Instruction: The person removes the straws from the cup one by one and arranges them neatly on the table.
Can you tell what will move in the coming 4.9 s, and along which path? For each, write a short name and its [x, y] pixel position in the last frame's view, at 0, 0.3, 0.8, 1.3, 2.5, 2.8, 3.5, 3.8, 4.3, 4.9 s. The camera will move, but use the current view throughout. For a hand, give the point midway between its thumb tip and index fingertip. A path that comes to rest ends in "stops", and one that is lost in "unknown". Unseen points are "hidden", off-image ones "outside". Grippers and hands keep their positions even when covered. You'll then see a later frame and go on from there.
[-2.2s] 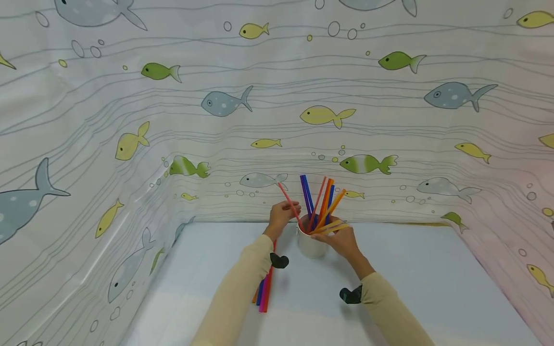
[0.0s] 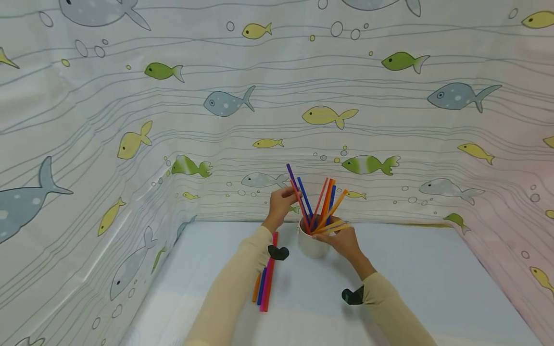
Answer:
purple straw: [299, 194] [295, 191] [287, 185] [276, 182] [243, 217] [243, 225] [245, 245] [249, 253] [250, 256] [255, 260]
left hand: [296, 192] [291, 186] [281, 177] [270, 171] [241, 204] [240, 211] [247, 229] [250, 235] [253, 241] [253, 243]

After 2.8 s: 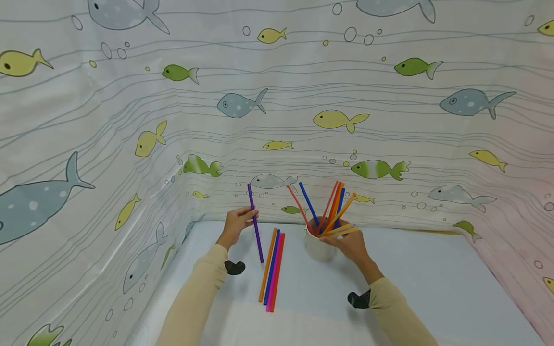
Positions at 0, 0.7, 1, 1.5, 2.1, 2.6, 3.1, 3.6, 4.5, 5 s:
purple straw: [256, 224] [259, 243] [264, 249] [268, 251] [275, 253] [275, 261] stops
left hand: [249, 211] [255, 229] [258, 235] [261, 241] [261, 243] [260, 243] [260, 240] [267, 224] [303, 211] [307, 209]

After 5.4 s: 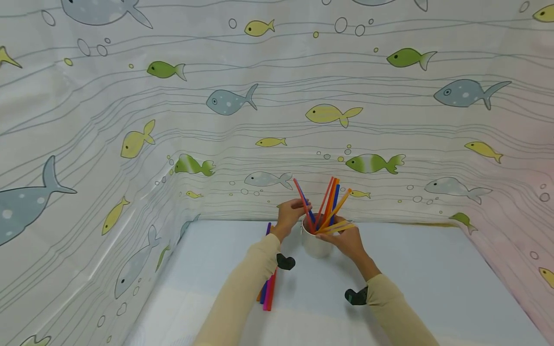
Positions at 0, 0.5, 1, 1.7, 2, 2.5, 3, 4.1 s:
blue straw: [306, 204] [305, 203] [303, 201] [290, 194] [272, 187] [255, 197] [252, 211] [251, 237]
left hand: [305, 204] [305, 204] [301, 199] [281, 183] [264, 179] [247, 186] [244, 198] [246, 222]

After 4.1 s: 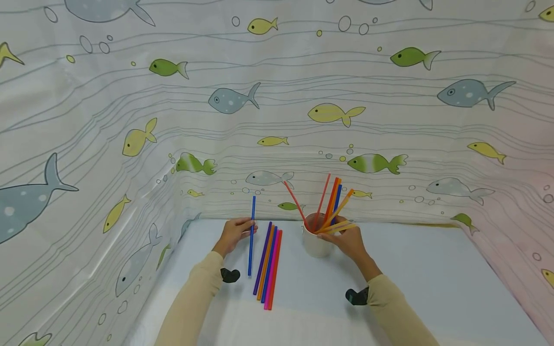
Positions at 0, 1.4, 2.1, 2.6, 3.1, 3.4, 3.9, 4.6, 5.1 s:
blue straw: [252, 236] [257, 251] [258, 254] [259, 256] [267, 232] stops
left hand: [247, 222] [256, 237] [257, 240] [255, 240] [255, 239] [257, 234] [273, 223] [301, 211] [313, 206]

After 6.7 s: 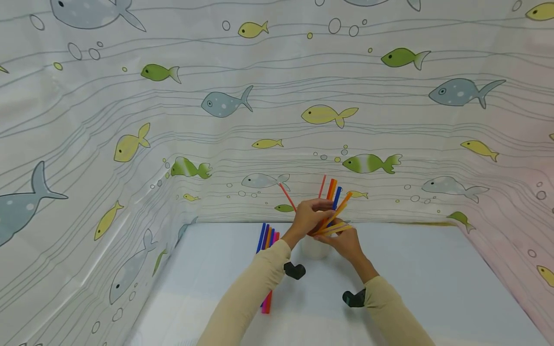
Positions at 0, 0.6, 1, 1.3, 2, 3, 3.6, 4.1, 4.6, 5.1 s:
thick blue straw: [335, 204] [333, 203] [331, 199] [330, 195] [325, 181] [273, 195] [262, 216] [251, 235] [248, 248] [248, 255]
left hand: [330, 208] [328, 206] [327, 197] [328, 189] [324, 169] [270, 180] [258, 199] [248, 212] [247, 225] [248, 233]

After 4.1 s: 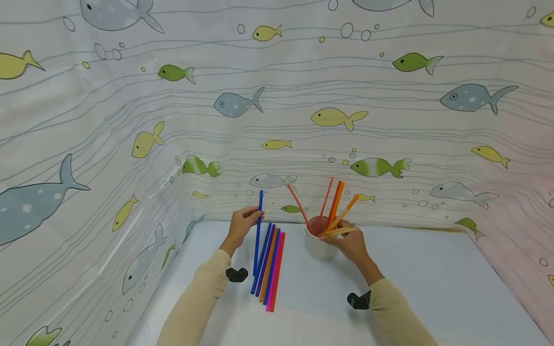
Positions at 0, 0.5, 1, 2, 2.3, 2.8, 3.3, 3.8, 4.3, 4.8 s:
thick blue straw: [258, 234] [254, 247] [255, 254] [256, 260] [258, 261] stops
left hand: [256, 212] [254, 224] [255, 232] [256, 238] [255, 237] [252, 238] [253, 239] [255, 230] [278, 215] [298, 212]

